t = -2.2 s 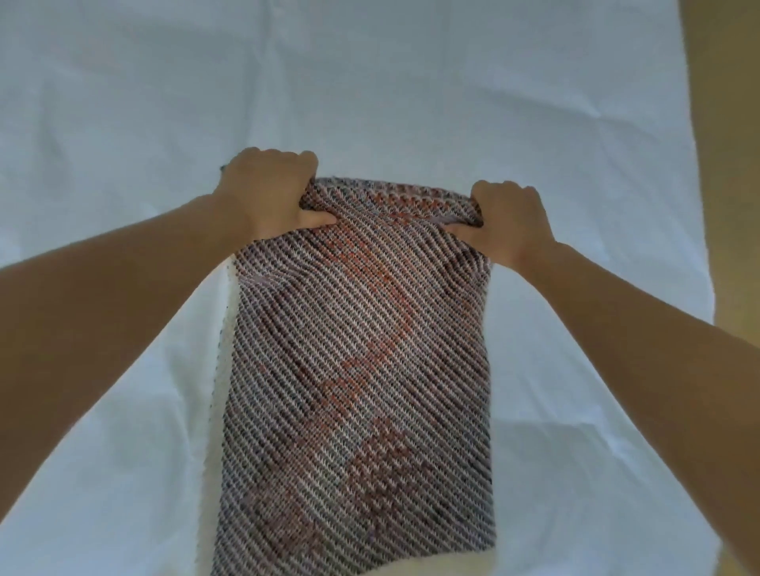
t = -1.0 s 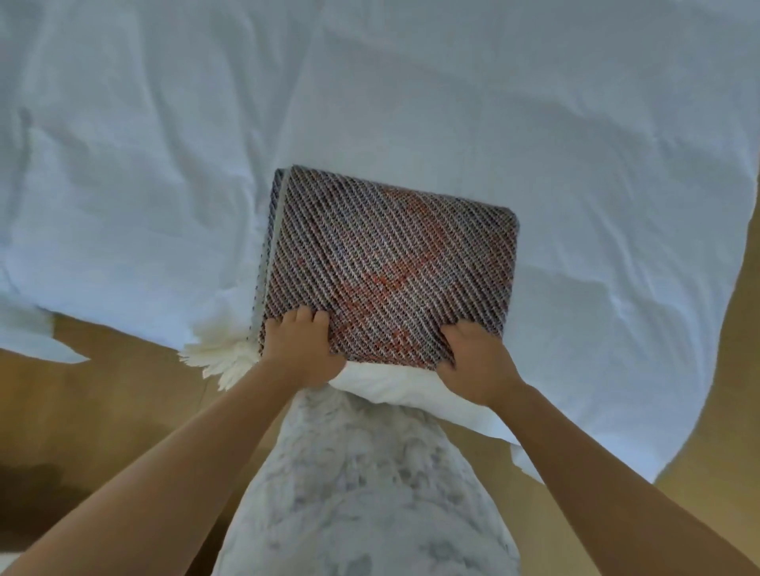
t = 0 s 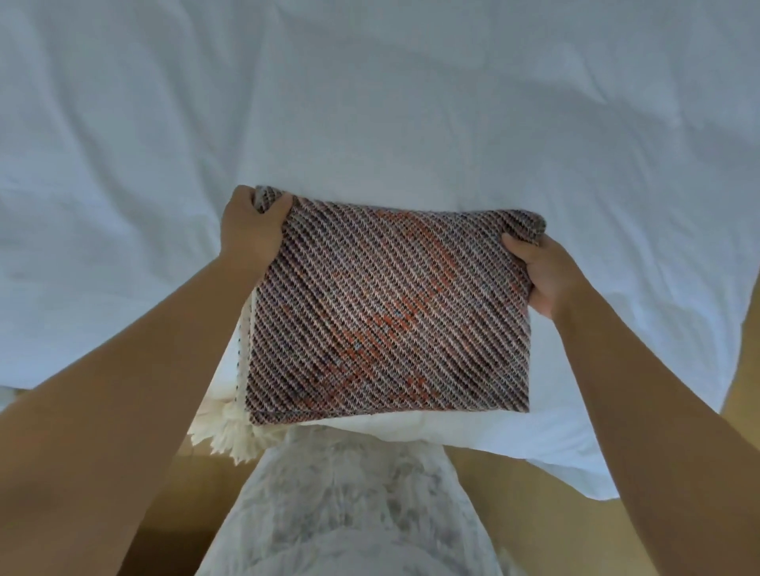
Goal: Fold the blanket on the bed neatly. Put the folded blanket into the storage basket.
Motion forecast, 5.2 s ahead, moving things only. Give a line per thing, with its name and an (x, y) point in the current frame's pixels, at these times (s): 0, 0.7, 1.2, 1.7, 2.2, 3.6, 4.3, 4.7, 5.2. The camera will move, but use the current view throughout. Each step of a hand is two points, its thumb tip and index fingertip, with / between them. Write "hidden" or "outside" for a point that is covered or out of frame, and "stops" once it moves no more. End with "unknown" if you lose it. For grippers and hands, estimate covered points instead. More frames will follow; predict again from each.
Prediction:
brown and rust woven blanket: (392, 309) (386, 301) (389, 298) (387, 300) (393, 307) outside outside outside outside
left hand: (289, 189)/(271, 201) (363, 252)/(341, 198) (372, 313)/(351, 267) (328, 312)/(257, 282) (341, 278)/(298, 262) outside outside outside outside
right hand: (498, 236)/(494, 230) (408, 258)/(431, 217) (380, 309)/(402, 267) (423, 312)/(479, 281) (448, 283)/(483, 281) outside outside outside outside

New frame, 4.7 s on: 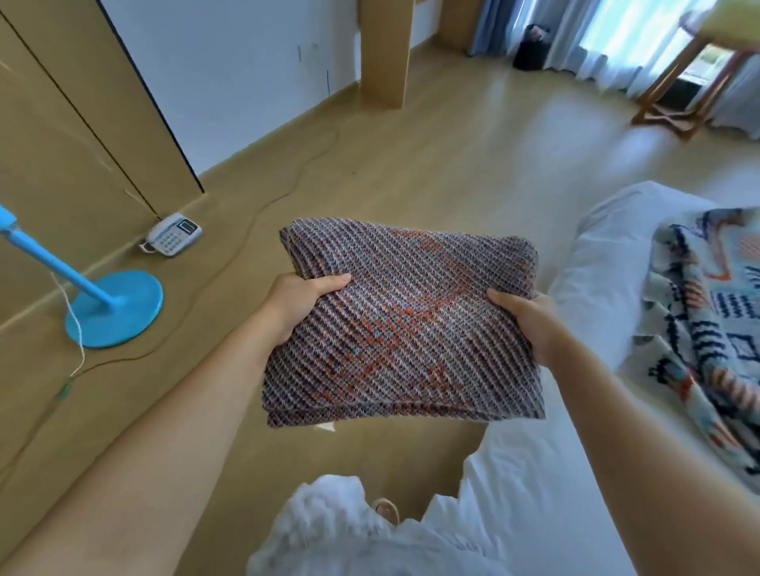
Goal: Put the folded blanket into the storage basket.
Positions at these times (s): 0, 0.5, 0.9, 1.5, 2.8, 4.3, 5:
brown and rust woven blanket: (406, 323) (438, 193) (466, 140) (545, 81) (675, 14) outside outside
left hand: (354, 276)/(344, 276) (410, 146)/(402, 156) (448, 96)/(436, 114) (536, 42)/(516, 62) outside/(651, 1) outside outside
right hand: (479, 293)/(486, 293) (500, 183)/(506, 192) (524, 132)/(531, 143) (594, 74)/(598, 85) (715, 9)/(716, 22) outside outside

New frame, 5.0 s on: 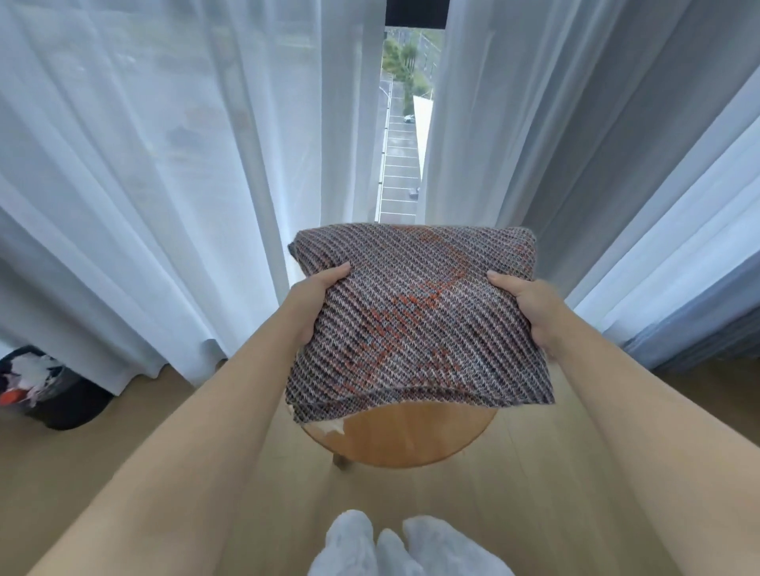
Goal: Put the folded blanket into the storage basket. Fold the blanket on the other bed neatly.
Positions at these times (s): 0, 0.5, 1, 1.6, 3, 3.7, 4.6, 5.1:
brown and rust woven blanket: (418, 316) (441, 242) (408, 318) (396, 336) (389, 337) (385, 337) hidden hidden
left hand: (354, 266)/(355, 279) (393, 195)/(388, 208) (354, 289)/(327, 289) (348, 326)/(326, 329) (395, 382)/(346, 347) (403, 364)/(365, 343) unknown
right hand: (481, 270)/(487, 279) (499, 206)/(502, 218) (444, 287)/(452, 295) (432, 315)/(441, 320) (403, 384)/(419, 340) (419, 364)/(434, 337) unknown

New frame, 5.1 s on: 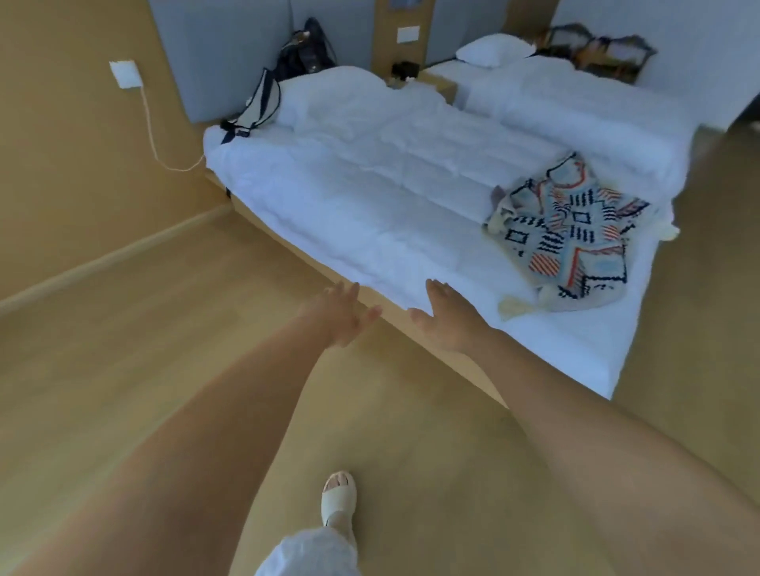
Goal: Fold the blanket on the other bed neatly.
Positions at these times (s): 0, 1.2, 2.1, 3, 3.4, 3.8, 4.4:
cream blanket with blue and orange geometric pattern: (572, 232) (572, 232) (564, 241) (535, 209) (523, 204) (498, 206) (512, 224)
left hand: (381, 306)/(356, 277) (505, 199)/(498, 194) (496, 209)/(492, 216) (414, 195)/(407, 200) (403, 187)/(396, 192) (357, 200)/(352, 205) (445, 233)/(453, 226)
right hand: (410, 306)/(429, 277) (510, 204)/(519, 205) (493, 226)/(492, 220) (451, 216)/(459, 208) (437, 213)/(443, 208) (405, 213)/(401, 212) (460, 243)/(461, 246)

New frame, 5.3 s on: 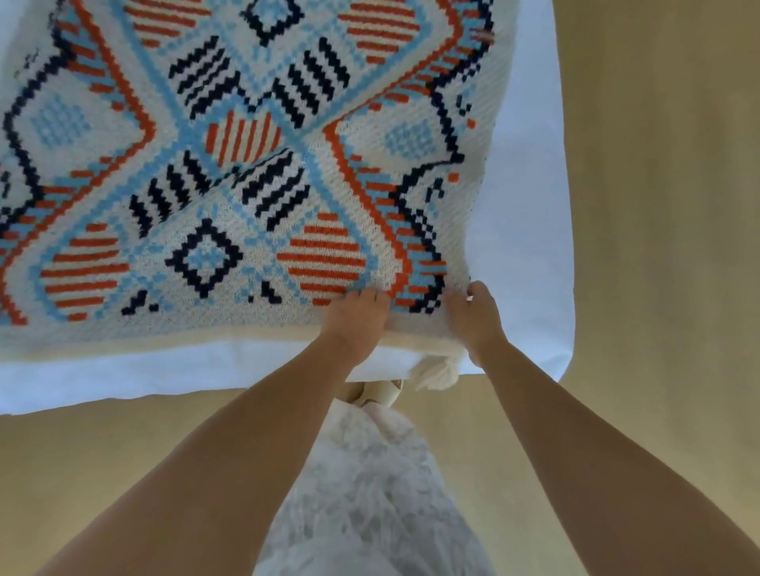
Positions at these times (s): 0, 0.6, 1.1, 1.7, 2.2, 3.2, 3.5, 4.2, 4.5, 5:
cream blanket with blue and orange geometric pattern: (249, 119) (279, 129) (282, 103) (277, 74) (277, 74) (277, 74) (277, 74) (295, 121) (300, 146) (209, 77)
left hand: (387, 307)/(383, 291) (448, 341)/(450, 305) (479, 333)/(479, 303) (647, 228)/(603, 178) outside outside outside outside outside outside
right hand: (451, 286)/(454, 294) (475, 334)/(484, 339) (536, 338)/(536, 349) (710, 259)/(687, 230) outside outside outside outside outside outside

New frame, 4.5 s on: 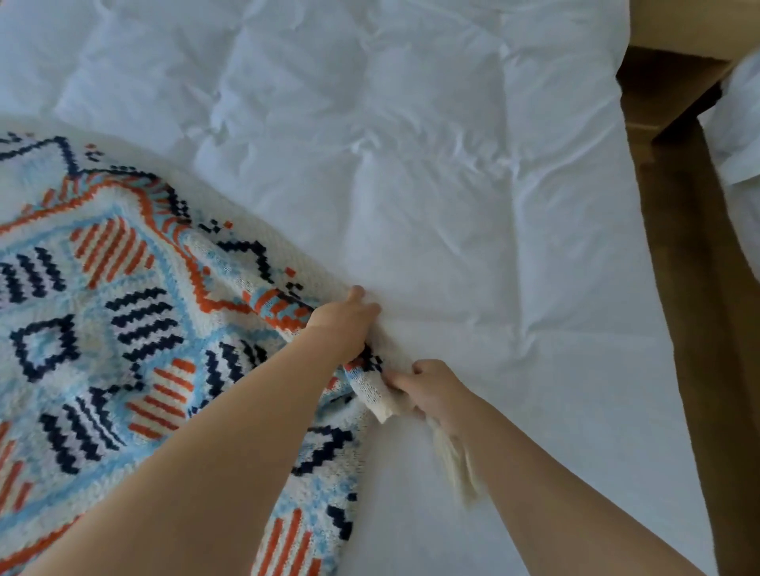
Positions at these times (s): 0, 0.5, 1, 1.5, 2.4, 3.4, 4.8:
cream blanket with blue and orange geometric pattern: (101, 356) (184, 281) (269, 254) (253, 295) (131, 314) (128, 350) (141, 348)
left hand: (343, 331)/(372, 306) (428, 167)/(435, 164) (448, 198)/(437, 164) (453, 256)/(447, 226) outside outside outside
right hand: (382, 374)/(405, 385) (511, 191)/(539, 205) (487, 197)/(507, 178) (466, 274)/(483, 251) outside outside outside

